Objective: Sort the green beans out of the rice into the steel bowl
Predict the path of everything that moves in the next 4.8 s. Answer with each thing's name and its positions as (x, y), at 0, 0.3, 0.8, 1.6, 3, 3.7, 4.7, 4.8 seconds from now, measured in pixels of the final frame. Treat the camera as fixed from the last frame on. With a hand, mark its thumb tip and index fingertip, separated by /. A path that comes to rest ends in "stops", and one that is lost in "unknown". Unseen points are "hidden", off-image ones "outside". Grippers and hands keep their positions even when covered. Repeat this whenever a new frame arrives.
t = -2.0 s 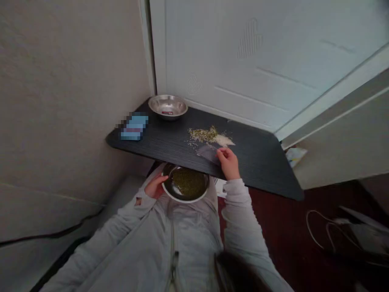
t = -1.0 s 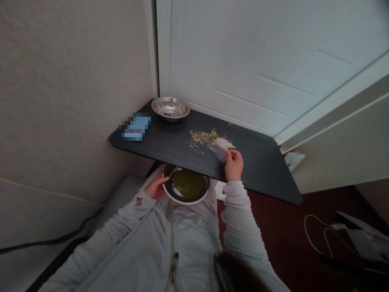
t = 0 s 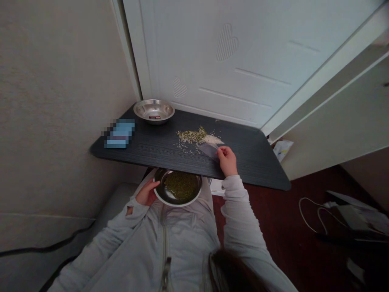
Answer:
clear plastic scraper: (209, 150) (206, 151) (206, 152) (199, 167) (183, 155) (179, 163) (208, 145) (207, 144)
right hand: (217, 149)/(217, 150) (215, 150)/(215, 152) (215, 151)/(215, 152) (206, 163)/(207, 165) (192, 152)/(190, 153) (186, 158)/(185, 160) (212, 146)/(212, 143) (213, 146)/(212, 143)

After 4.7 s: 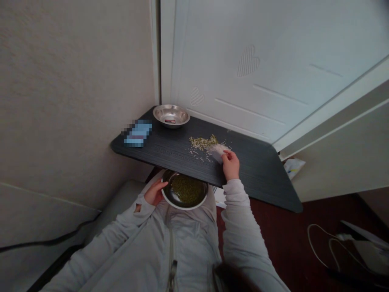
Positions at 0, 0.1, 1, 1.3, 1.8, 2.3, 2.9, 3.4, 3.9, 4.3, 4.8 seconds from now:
steel bowl of green beans: (185, 189) (184, 190) (184, 190) (184, 191) (185, 190) (185, 190) (184, 192) (181, 195) (176, 195) (176, 198) (162, 207)
clear plastic scraper: (218, 153) (218, 153) (216, 153) (210, 153) (212, 155) (208, 157) (195, 162) (193, 168) (212, 155) (200, 159) (206, 159)
left hand: (169, 182)/(171, 177) (169, 183)/(171, 178) (169, 182)/(171, 177) (170, 183)/(171, 179) (169, 183)/(171, 178) (169, 183)/(172, 178) (168, 186)/(170, 178) (163, 194)/(165, 183) (158, 200)/(162, 181) (158, 201)/(164, 183) (141, 200)/(148, 193)
right hand: (223, 155)/(222, 153) (224, 155)/(223, 153) (223, 156)/(221, 153) (219, 154)/(217, 151) (221, 156)/(218, 154) (218, 158)/(215, 155) (205, 164)/(202, 161) (201, 171)/(199, 168) (219, 161)/(219, 161) (207, 163)/(209, 163) (212, 164)/(212, 165)

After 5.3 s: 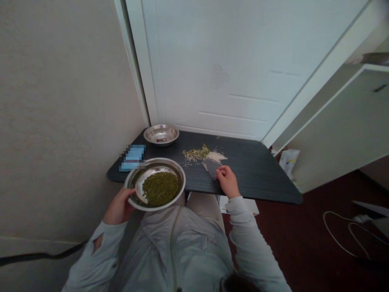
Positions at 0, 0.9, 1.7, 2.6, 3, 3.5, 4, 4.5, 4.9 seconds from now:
steel bowl of green beans: (163, 209) (157, 180) (192, 214) (190, 219) (184, 218) stops
clear plastic scraper: (211, 167) (220, 164) (222, 164) (222, 164) (204, 162) (206, 161) (201, 158) (193, 157) (190, 159)
right hand: (217, 171)/(218, 171) (227, 167)/(227, 168) (228, 167)/(229, 168) (229, 167)/(230, 167) (211, 163)/(212, 163) (213, 161)/(214, 162) (208, 158)/(207, 157) (198, 155)/(196, 155) (197, 158)/(193, 157)

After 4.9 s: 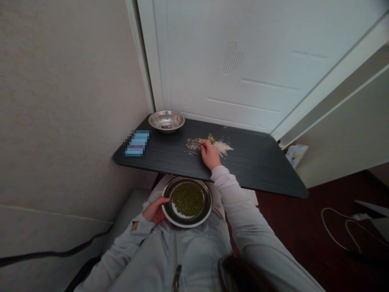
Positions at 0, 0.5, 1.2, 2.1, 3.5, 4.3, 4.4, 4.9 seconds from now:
clear plastic scraper: (194, 147) (192, 149) (193, 154) (195, 155) (195, 160) (197, 158) (196, 159) (193, 161)
right hand: (202, 147)/(198, 145) (200, 152)/(194, 149) (203, 153)/(198, 152) (203, 155)/(199, 153) (203, 158)/(200, 157) (204, 157)/(201, 157) (204, 158)/(201, 157) (202, 161)/(199, 159)

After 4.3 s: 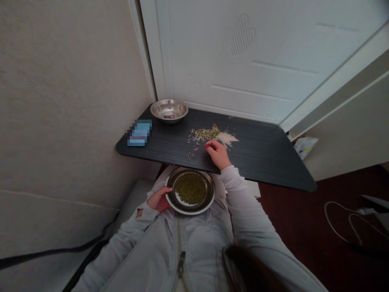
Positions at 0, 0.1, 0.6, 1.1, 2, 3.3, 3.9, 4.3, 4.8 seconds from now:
clear plastic scraper: (200, 149) (199, 150) (196, 152) (192, 157) (197, 152) (195, 154) (192, 155) (191, 158) (198, 152)
right hand: (208, 148)/(205, 148) (207, 149)/(205, 148) (205, 152)/(202, 150) (200, 157)/(198, 156) (204, 151)/(204, 150) (201, 152)/(200, 151) (200, 155)/(198, 153) (198, 157)/(198, 158) (205, 149)/(203, 150)

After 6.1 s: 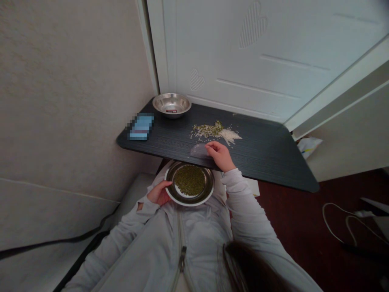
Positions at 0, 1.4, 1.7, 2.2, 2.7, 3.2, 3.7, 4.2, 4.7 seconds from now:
clear plastic scraper: (199, 151) (198, 150) (193, 154) (213, 142) (207, 149) (200, 149) (201, 151) (198, 152) (195, 157)
right hand: (206, 147)/(205, 150) (205, 150)/(205, 152) (200, 154)/(200, 155) (219, 142)/(218, 144) (215, 148)/(213, 149) (208, 148)/(206, 149) (208, 149)/(207, 151) (206, 151)/(203, 151) (202, 156)/(202, 157)

